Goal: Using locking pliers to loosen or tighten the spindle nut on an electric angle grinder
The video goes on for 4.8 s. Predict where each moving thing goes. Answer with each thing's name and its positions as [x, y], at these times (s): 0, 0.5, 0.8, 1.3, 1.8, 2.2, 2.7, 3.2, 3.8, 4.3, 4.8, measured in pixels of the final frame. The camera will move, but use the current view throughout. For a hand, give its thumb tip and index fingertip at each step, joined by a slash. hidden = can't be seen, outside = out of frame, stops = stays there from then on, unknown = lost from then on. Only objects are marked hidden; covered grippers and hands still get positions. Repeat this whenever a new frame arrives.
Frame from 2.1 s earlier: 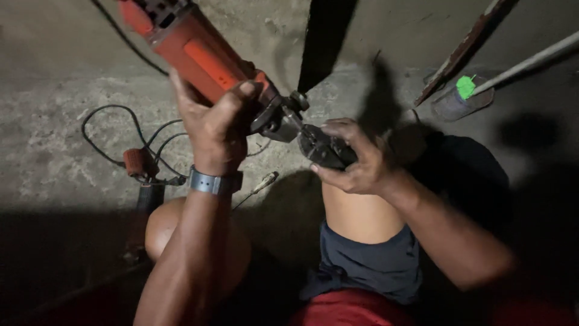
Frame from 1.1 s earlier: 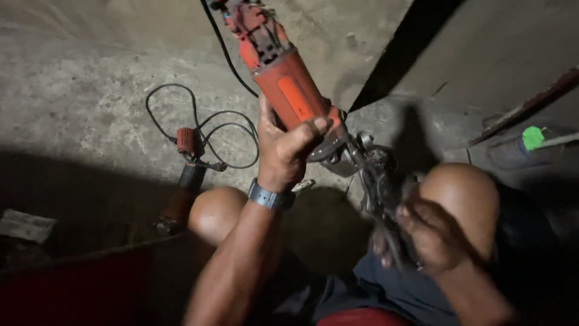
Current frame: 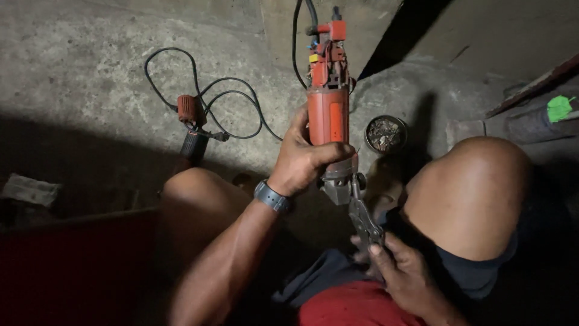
orange angle grinder with exposed wiring: [329, 114] [330, 119] [323, 119] [328, 117] [333, 119] [335, 122] [324, 108] [326, 102] [323, 99] [333, 116] [323, 100]
steel locking pliers with screwdriver bit: [370, 235] [372, 250] [375, 241] [372, 252] [377, 254] [382, 251] [406, 241] [392, 245] [390, 241] [377, 243] [403, 237]
left hand: [344, 151]/[328, 108] [341, 156]/[330, 109] [335, 151]/[324, 111] [343, 155]/[328, 107] [345, 159]/[334, 112] [344, 157]/[336, 113] [339, 144]/[330, 105] [341, 142]/[329, 100] [335, 143]/[326, 97] [345, 152]/[334, 108] [340, 138]/[329, 99]
right hand: [373, 250]/[357, 241] [384, 253]/[372, 238] [369, 268]/[380, 241] [377, 248]/[370, 234] [393, 252]/[367, 248] [365, 294]/[396, 232] [423, 264]/[389, 230] [402, 227]/[366, 220] [396, 256]/[381, 214] [380, 262]/[388, 229] [420, 265]/[393, 233]

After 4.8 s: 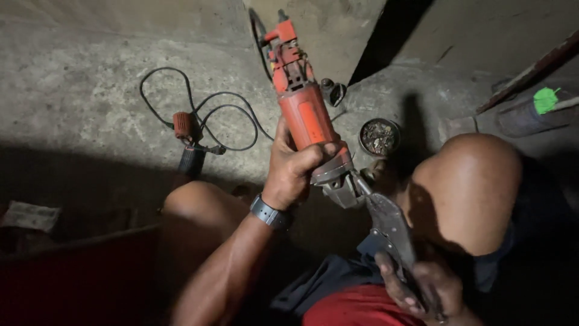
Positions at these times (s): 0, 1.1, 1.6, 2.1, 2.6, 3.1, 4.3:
orange angle grinder with exposed wiring: [308, 116] [300, 118] [305, 118] [310, 121] [297, 118] [310, 130] [319, 120]
steel locking pliers with screwdriver bit: [398, 245] [385, 251] [388, 252] [375, 243] [375, 250] [369, 253] [368, 252]
left hand: [327, 152]/[314, 114] [320, 151]/[305, 115] [320, 161]/[310, 115] [325, 166]/[310, 111] [318, 154]/[305, 117] [326, 161]/[312, 125] [332, 162]/[323, 117]
right hand: [417, 272]/[388, 241] [376, 277]/[366, 209] [394, 264]/[372, 256] [382, 250]/[368, 241] [384, 244]/[379, 202] [357, 292]/[380, 243] [383, 265]/[350, 236]

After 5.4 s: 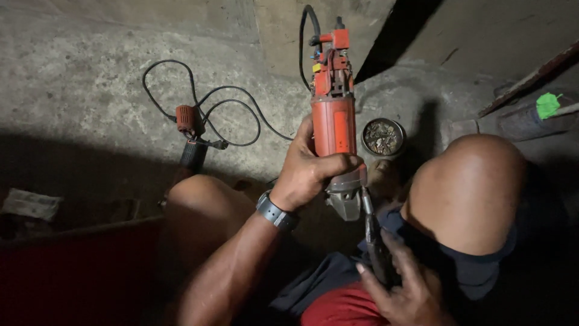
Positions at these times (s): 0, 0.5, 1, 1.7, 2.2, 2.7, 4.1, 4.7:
orange angle grinder with exposed wiring: [334, 124] [345, 131] [333, 126] [342, 125] [335, 126] [338, 124] [321, 141] [265, 93]
steel locking pliers with screwdriver bit: [377, 251] [381, 261] [390, 259] [369, 252] [372, 248] [380, 258] [430, 175] [371, 107]
left hand: [348, 163]/[336, 118] [355, 174]/[346, 124] [343, 169]/[338, 119] [346, 169]/[343, 118] [345, 167]/[334, 116] [350, 168]/[339, 115] [314, 137]/[325, 133] [284, 109]/[271, 87]
right hand: [362, 272]/[382, 238] [386, 256]/[369, 239] [400, 281]/[367, 238] [371, 256]/[357, 253] [372, 270]/[390, 229] [385, 245]/[363, 244] [408, 204]/[409, 170] [361, 136]/[359, 104]

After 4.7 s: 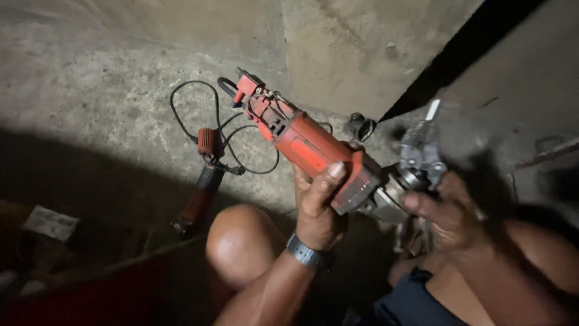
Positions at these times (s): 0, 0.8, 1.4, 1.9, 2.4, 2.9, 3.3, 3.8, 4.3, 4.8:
orange angle grinder with exposed wiring: [314, 149] [317, 160] [287, 154] [288, 151] [294, 148] stops
steel locking pliers with screwdriver bit: [420, 172] [458, 185] [486, 198] [495, 238] [443, 208] [439, 212] [436, 213] [432, 214] [433, 213] [429, 217]
left hand: [335, 170]/[318, 143] [302, 150]/[316, 144] [290, 148]/[304, 139] [299, 146]/[307, 137] [306, 147]/[310, 137] stops
right hand: [408, 201]/[405, 166] [485, 171]/[457, 154] [487, 228]/[476, 220] [482, 245]/[494, 203] [464, 242]/[472, 228] [460, 241]/[458, 214] [457, 246]/[454, 218] [453, 250]/[453, 212] [458, 244]/[453, 212] [443, 248]/[445, 211]

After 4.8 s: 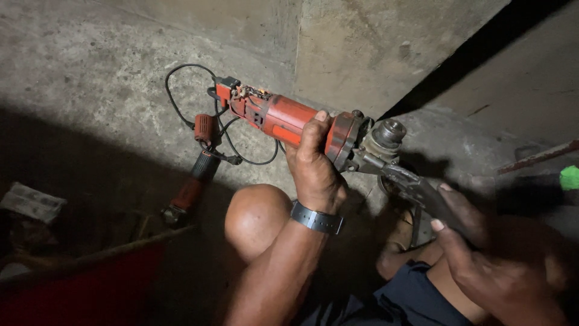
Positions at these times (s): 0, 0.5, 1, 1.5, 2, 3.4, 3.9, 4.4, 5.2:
orange angle grinder with exposed wiring: [300, 124] [300, 125] [300, 125] [300, 125] [298, 126] [307, 110] [314, 113] [306, 117] [311, 121]
steel locking pliers with screwdriver bit: [431, 199] [427, 201] [428, 202] [428, 202] [427, 198] [439, 215] [433, 209] [428, 209] [433, 198]
left hand: [318, 123]/[317, 115] [316, 124]/[315, 117] [313, 124]/[312, 120] [314, 124]/[312, 121] [312, 126]/[313, 116] [339, 124]/[334, 117] [346, 127]/[327, 114] [328, 124]/[324, 115] [337, 127]/[325, 120]
right hand: [442, 229]/[447, 193] [442, 233]/[451, 197] [441, 236]/[452, 198] [441, 238]/[452, 199] [447, 225]/[452, 192] [469, 254]/[444, 210] [471, 232]/[464, 196] [449, 238]/[448, 193] [449, 217]/[445, 185]

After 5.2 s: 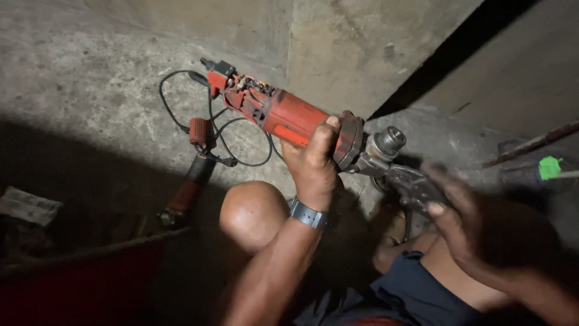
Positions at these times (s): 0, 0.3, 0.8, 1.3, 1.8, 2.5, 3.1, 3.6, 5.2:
orange angle grinder with exposed wiring: [301, 121] [301, 125] [304, 122] [302, 123] [319, 122] [322, 138] [309, 121] [295, 114] [300, 117]
steel locking pliers with screwdriver bit: [423, 192] [420, 190] [431, 211] [421, 182] [437, 218] [433, 241] [416, 242] [446, 235] [417, 199]
left hand: [327, 127]/[315, 120] [327, 129]/[318, 121] [331, 130]/[322, 124] [332, 126]/[314, 120] [346, 139]/[344, 126] [308, 119]/[335, 119] [323, 131]/[325, 124] [313, 128]/[312, 106] [315, 118]/[312, 114]
right hand: [439, 210]/[435, 180] [408, 211]/[426, 168] [426, 243]/[408, 176] [436, 209]/[433, 162] [440, 221]/[421, 226] [438, 254]/[419, 213] [407, 274]/[406, 234] [436, 263]/[439, 223] [453, 243]/[436, 230]

